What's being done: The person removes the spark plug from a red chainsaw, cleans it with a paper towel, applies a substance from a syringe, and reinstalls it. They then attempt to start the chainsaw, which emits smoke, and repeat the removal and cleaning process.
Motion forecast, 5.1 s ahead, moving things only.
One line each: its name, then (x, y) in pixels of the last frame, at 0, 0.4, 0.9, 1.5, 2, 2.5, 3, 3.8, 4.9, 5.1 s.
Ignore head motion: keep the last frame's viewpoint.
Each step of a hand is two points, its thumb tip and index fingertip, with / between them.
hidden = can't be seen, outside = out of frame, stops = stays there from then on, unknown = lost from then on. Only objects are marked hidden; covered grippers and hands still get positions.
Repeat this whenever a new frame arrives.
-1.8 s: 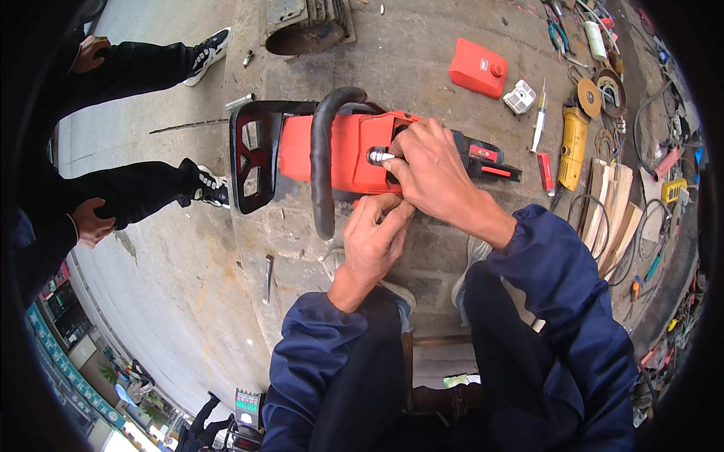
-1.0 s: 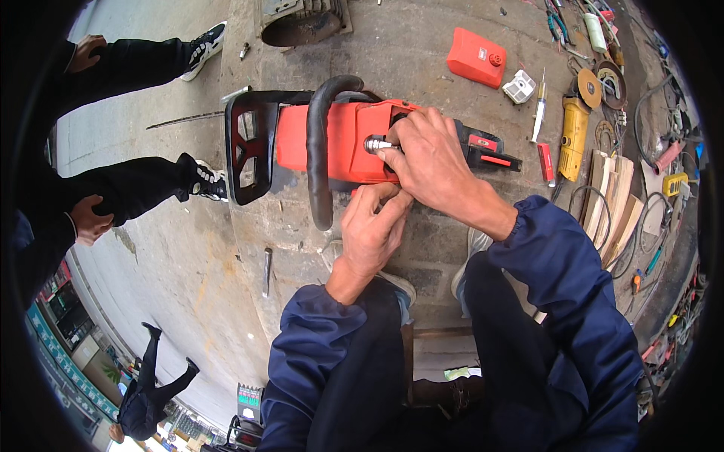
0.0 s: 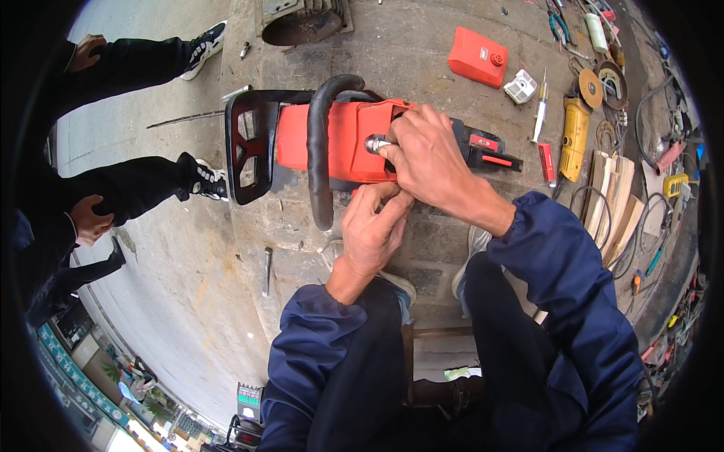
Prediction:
red chainsaw: (344, 141) (344, 141) (344, 141) (344, 141) (344, 141) (357, 143) (360, 142) (360, 135) (367, 134) (372, 139)
T-shaped spark plug wrench: hidden hidden (516, 258) (530, 216) (544, 146) (411, 119) (394, 152) (380, 184) (404, 129) (398, 139)
left hand: (403, 208)/(411, 193) (402, 204)/(408, 189) (397, 189)/(404, 172) (399, 196)/(389, 173) (321, 133)/(291, 111) (329, 128)/(313, 114) (333, 127)/(317, 114) (337, 126)/(326, 135) (340, 125)/(333, 139) (346, 123)/(337, 139)
right hand: (387, 147)/(400, 143) (392, 151)/(403, 140) (547, 222)/(547, 231) (510, 279)/(512, 270) (552, 137)/(541, 139) (411, 136)/(410, 132) (398, 165)/(401, 154) (381, 169)/(373, 162) (390, 80)/(374, 82) (391, 101)/(376, 103)

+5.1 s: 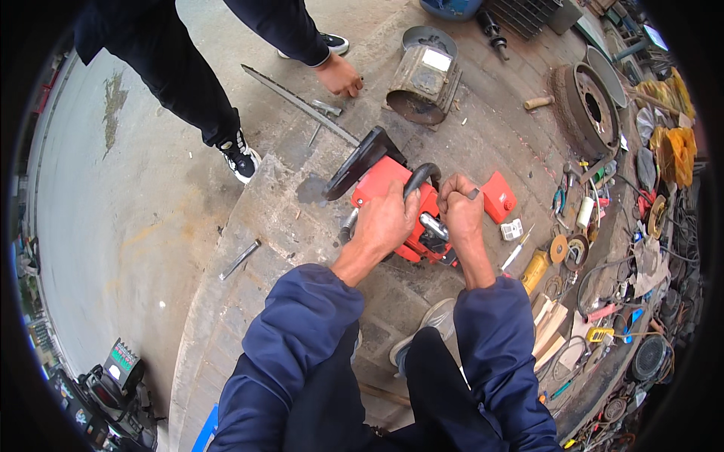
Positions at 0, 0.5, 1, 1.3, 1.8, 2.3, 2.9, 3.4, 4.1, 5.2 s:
T-shaped spark plug wrench: (440, 223) (435, 220) (487, 245) hidden hidden hidden hidden hidden hidden hidden
black spark plug cap: hidden hidden hidden hidden hidden (430, 234) (430, 230) (423, 227) (422, 227) (417, 223)
left hand: (415, 193)/(398, 199) (413, 193)/(395, 199) (411, 193)/(394, 199) (406, 193)/(389, 199) (405, 191)/(387, 199) (405, 194)/(390, 198) (406, 192)/(390, 199) (402, 196)/(388, 198) (402, 194)/(388, 198) (395, 190)/(380, 198)
right hand: (449, 198)/(443, 194) (446, 202)/(438, 200) (489, 243)/(482, 240) (470, 303)/(468, 304) (454, 278)/(468, 267) (434, 246)/(449, 233) (432, 240)/(446, 228) (427, 241)/(436, 227) (430, 244)/(435, 229) (428, 239)/(436, 233)

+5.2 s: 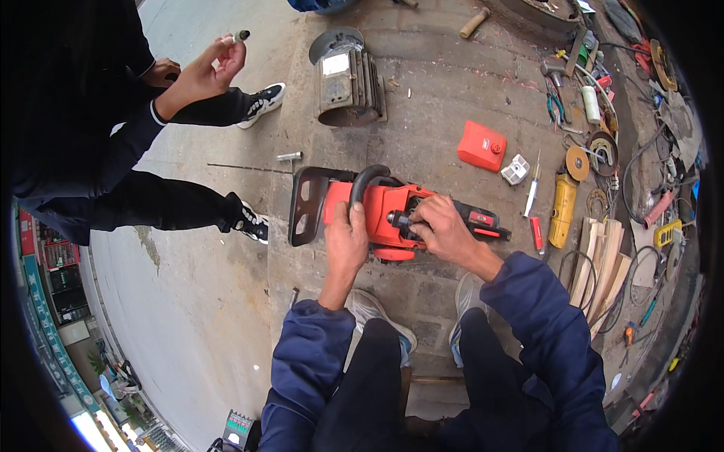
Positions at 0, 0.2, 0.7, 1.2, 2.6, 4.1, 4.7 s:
red chainsaw: (377, 212) (379, 213) (378, 211) (378, 213) (384, 259) (386, 259) (378, 250)
T-shaped spark plug wrench: hidden hidden (499, 285) (499, 285) hidden (521, 313) (517, 310)
black spark plug cap: (399, 220) (399, 219) (400, 218) (397, 223) (395, 265) stops
left hand: (358, 205)/(354, 216) (358, 202)/(354, 215) (361, 203)/(358, 216) (359, 207)/(359, 219) (366, 222)/(373, 247) (362, 238)/(359, 263) (362, 227)/(357, 244)
right hand: (416, 230)/(420, 222) (416, 229)/(420, 221) (416, 227)/(421, 214) (412, 226)/(419, 202) (479, 257)/(478, 250) (520, 322)/(529, 314) (486, 283)/(488, 269)

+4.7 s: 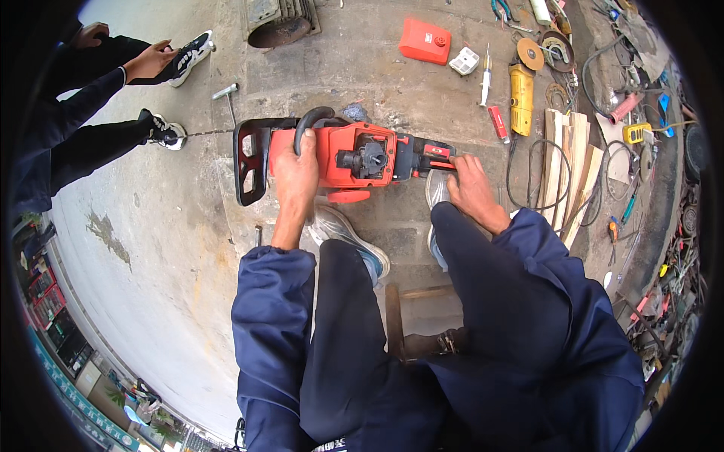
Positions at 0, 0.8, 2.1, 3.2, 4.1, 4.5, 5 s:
red chainsaw: (331, 156) (330, 158) (351, 156) (355, 155) (349, 156) (360, 165) (356, 168)
T-shaped spark plug wrench: (493, 203) (485, 188) hidden hidden hidden hidden hidden
left hand: (309, 133)/(308, 156) (311, 139)/(315, 159) (339, 151)/(340, 169) (340, 155)/(341, 169) (334, 160)/(333, 173) stops
right hand: (454, 176)/(453, 161) (408, 178)/(409, 174) (349, 235)/(360, 216) (346, 226)/(357, 224) (349, 226)/(350, 217) (450, 176)/(450, 159) (431, 168)/(429, 156)

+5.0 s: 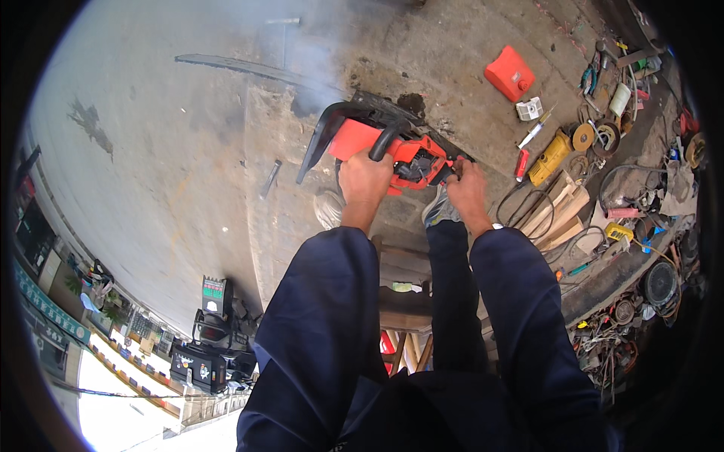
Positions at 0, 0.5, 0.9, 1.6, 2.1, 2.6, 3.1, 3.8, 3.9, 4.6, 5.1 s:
red chainsaw: (396, 155) (398, 158) (397, 158) (386, 164) (387, 162) (386, 151) (384, 151) (381, 152) (381, 151) (379, 164) (384, 159)
left hand: (384, 156)/(378, 158) (385, 156)/(380, 159) (385, 157)/(379, 160) (373, 166)/(368, 171) (377, 164)/(373, 172) (375, 152)/(368, 158) (373, 154)/(364, 159) (372, 157)/(365, 161) (373, 156)/(365, 162) (348, 172)/(286, 164) (364, 167)/(316, 155)
right hand: (454, 177)/(457, 165) (454, 181)/(454, 166) (457, 193)/(462, 163) (449, 188)/(450, 165) (449, 183)/(452, 170) (445, 175)/(452, 160) stops

